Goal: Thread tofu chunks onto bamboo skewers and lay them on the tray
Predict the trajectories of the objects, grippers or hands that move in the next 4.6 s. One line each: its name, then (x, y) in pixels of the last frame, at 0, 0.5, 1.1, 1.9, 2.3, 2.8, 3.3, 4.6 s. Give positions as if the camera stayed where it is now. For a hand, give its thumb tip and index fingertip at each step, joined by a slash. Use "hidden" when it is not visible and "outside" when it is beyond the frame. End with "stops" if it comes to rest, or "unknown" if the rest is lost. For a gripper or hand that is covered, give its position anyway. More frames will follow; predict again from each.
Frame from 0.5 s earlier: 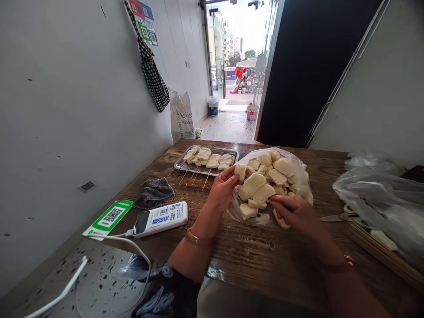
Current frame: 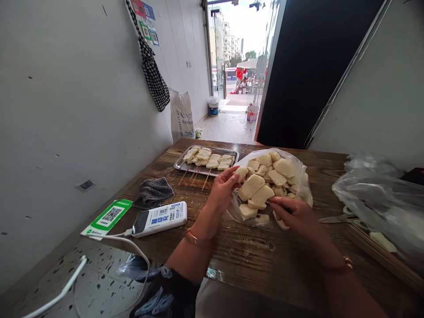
bamboo skewer with two tofu slices: (257, 191) (257, 191) (256, 190) (256, 192) (256, 192) (254, 192) (253, 189) (216, 165)
left hand: (241, 174)/(240, 168) (244, 176)/(244, 170) (245, 178)/(245, 172) (243, 177)/(244, 173) (245, 178)/(246, 175) (246, 178)/(245, 174) (238, 174)/(240, 171) unknown
right hand: (271, 204)/(265, 202) (270, 205)/(265, 202) (266, 203)/(262, 201) (265, 205)/(263, 204) (265, 204)/(263, 205) (262, 203)/(260, 206) (265, 204)/(262, 203) (214, 161)/(215, 164)

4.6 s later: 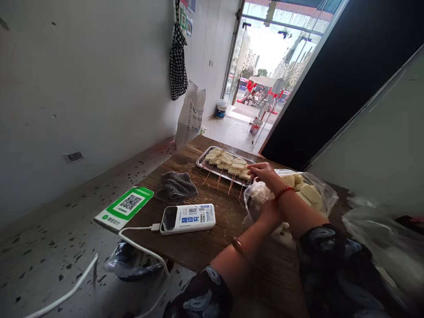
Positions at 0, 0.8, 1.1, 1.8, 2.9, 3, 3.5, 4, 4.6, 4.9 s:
bamboo skewer: hidden hidden hidden hidden (344, 210) (344, 207) (320, 192) (332, 206) (306, 210) (290, 206)
oval tofu slice: hidden hidden hidden hidden hidden hidden hidden hidden (289, 196) (282, 190)
right hand: (247, 168)/(247, 171) (341, 270)/(331, 265) (321, 259)/(317, 257) (314, 260)/(313, 257) (358, 238)/(342, 228) (352, 232)/(335, 224) (325, 208)/(313, 201) (330, 211)/(325, 211) (317, 219)/(307, 211) (303, 226)/(290, 213)

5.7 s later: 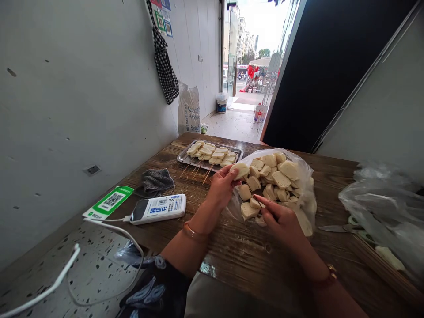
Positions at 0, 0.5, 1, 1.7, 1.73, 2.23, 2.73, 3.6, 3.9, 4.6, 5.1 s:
bamboo skewer: (252, 192) (254, 192) (256, 192) (260, 193) (260, 193) (261, 196) (301, 188) (323, 178) (322, 178) (295, 185) (277, 196)
oval tofu slice: (240, 170) (245, 174) (247, 174) (247, 180) (248, 180) (252, 183) (300, 175) (325, 168) (322, 169) (291, 176) (270, 190)
large tofu slice: hidden hidden hidden hidden hidden hidden hidden hidden hidden (258, 179) (242, 174)
left hand: (241, 169)/(239, 167) (247, 173)/(246, 170) (245, 172)/(246, 171) (250, 178)/(252, 171) (250, 178)/(252, 171) (254, 181)/(258, 176) (262, 184)/(262, 175) (308, 227)/(308, 230) unknown
right hand: (263, 209)/(254, 197) (263, 208)/(255, 195) (263, 204)/(256, 196) (264, 203)/(261, 198) (264, 203)/(261, 198) (263, 202)/(260, 198) (306, 187)/(301, 189) (325, 182)/(314, 178) (326, 182)/(314, 177) (298, 189)/(287, 188) (280, 201)/(273, 200)

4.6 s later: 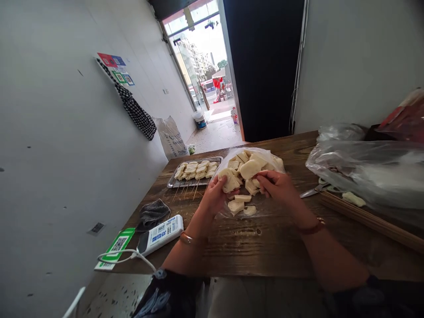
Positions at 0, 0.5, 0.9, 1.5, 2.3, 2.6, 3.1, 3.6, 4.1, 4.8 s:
bamboo skewer: (256, 174) (251, 188) (249, 190) (247, 194) (246, 194) (244, 194) (242, 195) (243, 198) (247, 197) (240, 196)
oval tofu slice: (250, 169) (244, 185) (244, 188) (241, 192) (240, 192) (239, 192) (237, 191) (240, 194) (243, 193) (235, 192)
large tofu slice: (229, 180) (216, 181) (215, 183) (213, 181) (215, 181) (217, 181) (221, 183) stops
left hand: (229, 177)/(230, 174) (220, 182)/(221, 177) (218, 183)/(216, 173) (213, 179)/(217, 176) (215, 181)/(219, 177) (219, 183)/(222, 178) (222, 184)/(226, 179) (212, 184)/(221, 177) (217, 187)/(224, 179) (216, 184)/(224, 178)
right hand: (257, 177)/(253, 179) (252, 191)/(250, 192) (252, 193)/(250, 194) (249, 196)/(247, 198) (248, 197)/(245, 198) (246, 196)/(244, 199) (242, 196)/(242, 199) (243, 199)/(249, 207) (245, 199)/(252, 207) (241, 198)/(243, 200)

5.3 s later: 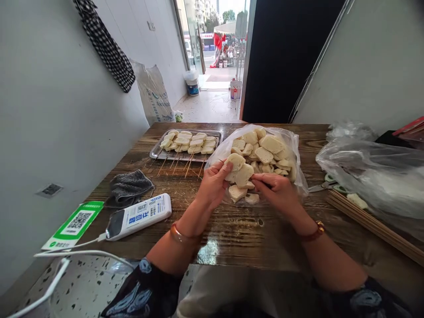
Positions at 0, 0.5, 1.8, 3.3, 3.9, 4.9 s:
bamboo skewer: (250, 178) (270, 162) (276, 159) (276, 159) (272, 162) (261, 171)
oval tofu slice: (243, 175) (265, 157) (272, 153) (273, 153) (268, 156) (254, 168)
large tofu slice: (234, 165) (257, 144) (265, 140) (265, 140) (259, 144) (241, 159)
small round tofu chunk: hidden hidden (231, 178) (230, 170) (229, 167) (216, 160)
left hand: (235, 164)/(238, 159) (246, 189)/(249, 180) (230, 181)/(236, 168) (230, 174)/(231, 169) (231, 168)/(231, 162) (216, 158)/(213, 149)
right hand: (253, 181)/(247, 181) (272, 166)/(266, 165) (278, 163)/(272, 161) (280, 163)/(273, 161) (275, 165)/(270, 164) (265, 175)/(260, 174)

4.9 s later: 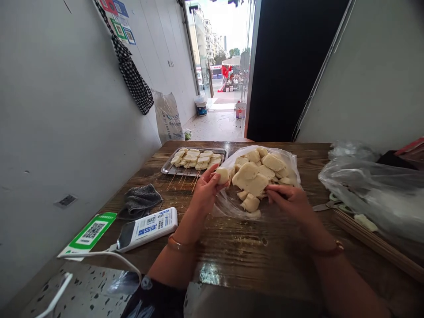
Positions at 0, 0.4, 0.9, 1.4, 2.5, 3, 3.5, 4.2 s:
bamboo skewer: (264, 187) (301, 171) (309, 168) (322, 165) (277, 183) (260, 197) (257, 196) (256, 198)
oval tofu slice: (257, 185) (299, 162) (309, 158) (323, 154) (272, 177) (253, 194) stops
large tofu slice: (245, 176) (296, 145) (308, 139) (326, 134) (261, 165) (241, 185) stops
small round tofu chunk: (222, 176) (238, 192) (236, 191) hidden hidden hidden hidden hidden
small flat tofu piece: hidden hidden hidden hidden (241, 176) (220, 177) stops
left hand: (222, 174)/(220, 166) (237, 196)/(243, 187) (235, 187)/(239, 183) (279, 188)/(280, 180) (238, 176)/(238, 172) (220, 177)/(217, 171) (221, 178)/(218, 170) (223, 179)/(220, 171)
right hand: (267, 191)/(263, 190) (300, 174)/(297, 173) (311, 170)/(307, 169) (326, 167)/(317, 165) (281, 185)/(272, 183) (262, 199)/(258, 199) (260, 200)/(256, 199) (258, 200)/(256, 199)

